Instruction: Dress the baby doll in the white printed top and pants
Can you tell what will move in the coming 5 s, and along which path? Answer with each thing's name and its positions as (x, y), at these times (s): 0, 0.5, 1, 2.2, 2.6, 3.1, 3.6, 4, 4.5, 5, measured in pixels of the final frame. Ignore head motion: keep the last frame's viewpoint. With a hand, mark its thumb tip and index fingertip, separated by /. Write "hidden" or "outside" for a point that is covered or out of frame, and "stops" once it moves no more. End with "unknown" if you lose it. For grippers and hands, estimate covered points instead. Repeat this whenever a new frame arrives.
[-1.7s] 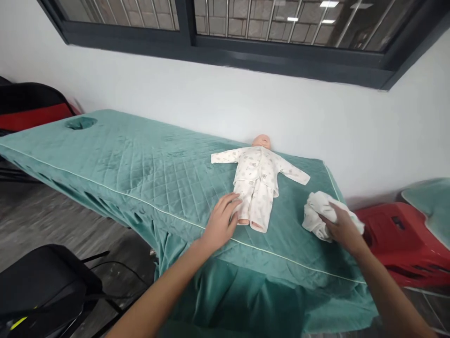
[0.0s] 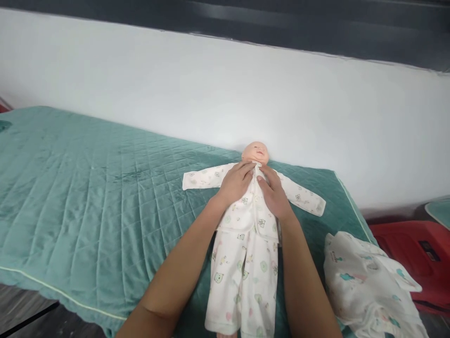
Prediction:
white baby top with pastel print: (252, 200) (253, 200) (254, 201) (256, 204) (255, 202) (253, 202) (253, 202) (255, 203) (255, 203) (229, 195)
left hand: (252, 171)/(259, 165) (251, 172)/(261, 168) (255, 178)/(260, 177) (260, 179)/(261, 184) (254, 199)/(258, 200) (255, 203)/(258, 201) (257, 202)/(257, 201) (257, 201)/(258, 201) (256, 202)/(257, 201) (233, 179)/(228, 175)
right hand: (259, 177)/(257, 168) (258, 178)/(255, 168) (262, 190)/(261, 178) (262, 200)/(268, 182) (259, 201)/(266, 181) (258, 201)/(267, 181) (258, 200)/(265, 182) (264, 195)/(265, 187) (263, 199)/(265, 199) (272, 191)/(277, 186)

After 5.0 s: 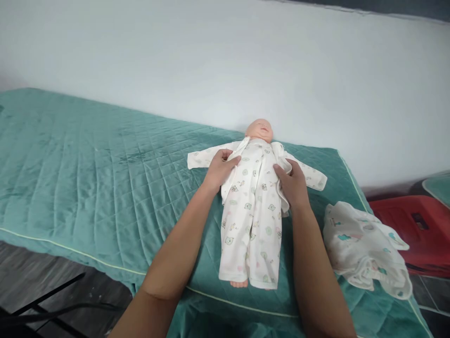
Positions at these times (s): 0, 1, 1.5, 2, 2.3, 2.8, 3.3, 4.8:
baby doll: (256, 176) (256, 176) (255, 177) (260, 176) (267, 176) (260, 178) (257, 174) (254, 168)
white baby top with pastel print: (233, 172) (215, 171) (215, 178) (216, 178) (222, 176) (219, 178) (221, 176) (299, 182)
left hand: (237, 155)/(232, 153) (215, 147)/(221, 143) (215, 148)/(220, 142) (211, 149)/(219, 143) (209, 153)/(217, 144) (219, 154)/(221, 146) (213, 154)/(214, 143) (281, 164)/(284, 160)
right hand: (276, 166)/(280, 161) (293, 154)/(291, 155) (224, 154)/(219, 149) (226, 152)/(221, 149) (238, 147)/(233, 143) (240, 142)/(233, 138) (288, 160)/(282, 151) (299, 158)/(294, 159)

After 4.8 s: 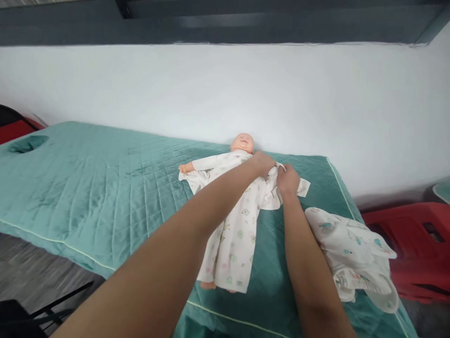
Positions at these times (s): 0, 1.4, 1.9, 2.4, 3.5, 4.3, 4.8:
white baby pants with pastel print: (233, 235) (233, 235) (226, 225) (227, 221) (220, 228) (224, 237) (224, 238)
left hand: (265, 174)/(269, 169) (260, 166)/(264, 160) (222, 171)/(219, 158) (227, 172)/(224, 159) (218, 176)/(220, 175) (214, 204)/(214, 201) (217, 200)/(217, 199)
right hand: (282, 167)/(279, 168) (290, 169)/(294, 157) (241, 170)/(244, 160) (238, 172)/(244, 159) (231, 184)/(236, 191) (239, 184)/(249, 196) (241, 206)/(249, 220)

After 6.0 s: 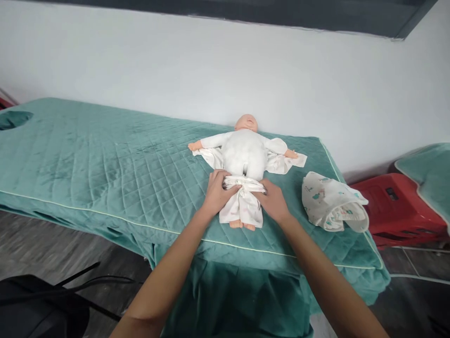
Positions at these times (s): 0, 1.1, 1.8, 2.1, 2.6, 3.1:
white baby pants with pastel print: (242, 200) (242, 206) (245, 245) (244, 257) (248, 236) (266, 200)
left hand: (238, 185)/(232, 178) (237, 223)/(236, 191) (233, 249)/(238, 228) (216, 276)/(236, 250) unknown
right hand: (252, 190)/(256, 193) (246, 231)/(250, 205) (251, 244)/(252, 231) (264, 240)/(263, 236) unknown

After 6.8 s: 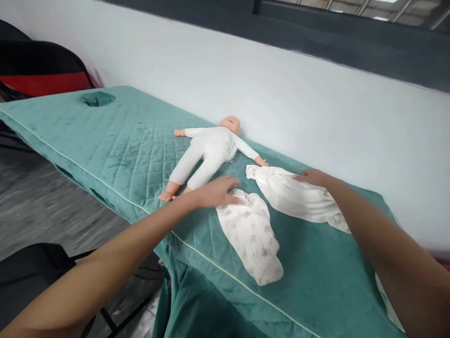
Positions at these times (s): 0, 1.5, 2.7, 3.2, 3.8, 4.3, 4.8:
white baby top with pastel print: (299, 197) outside hidden hidden hidden hidden outside
white baby pants with pastel print: (250, 233) (361, 276) hidden hidden hidden hidden hidden
white baby top with teal print: (387, 302) (387, 302) (387, 302) (387, 302) (416, 291) (361, 263) (326, 236)
left hand: (241, 199)/(242, 185) (372, 292)/(354, 256) unknown
right hand: (292, 176)/(302, 178) (374, 250)/(333, 218) (331, 303)/(322, 284) (335, 307)/(329, 293) (445, 331)/outside (395, 267)/(378, 249) (382, 245)/(373, 229)

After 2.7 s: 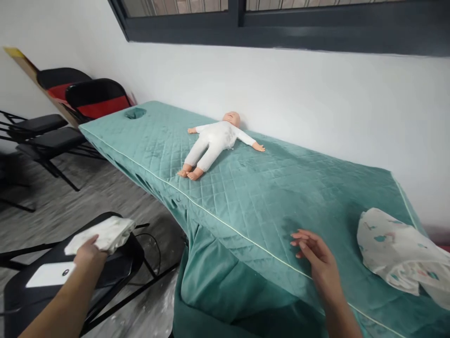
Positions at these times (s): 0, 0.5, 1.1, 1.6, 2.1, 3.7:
white baby top with teal print: (402, 254) (402, 254) (401, 249) (344, 223) (313, 202) (303, 212)
right hand: (301, 242)/(299, 233) (305, 246)/(303, 239) (406, 269)/(432, 255) (357, 215)/(346, 203) (350, 199)/(344, 188) (427, 260)/(412, 242)

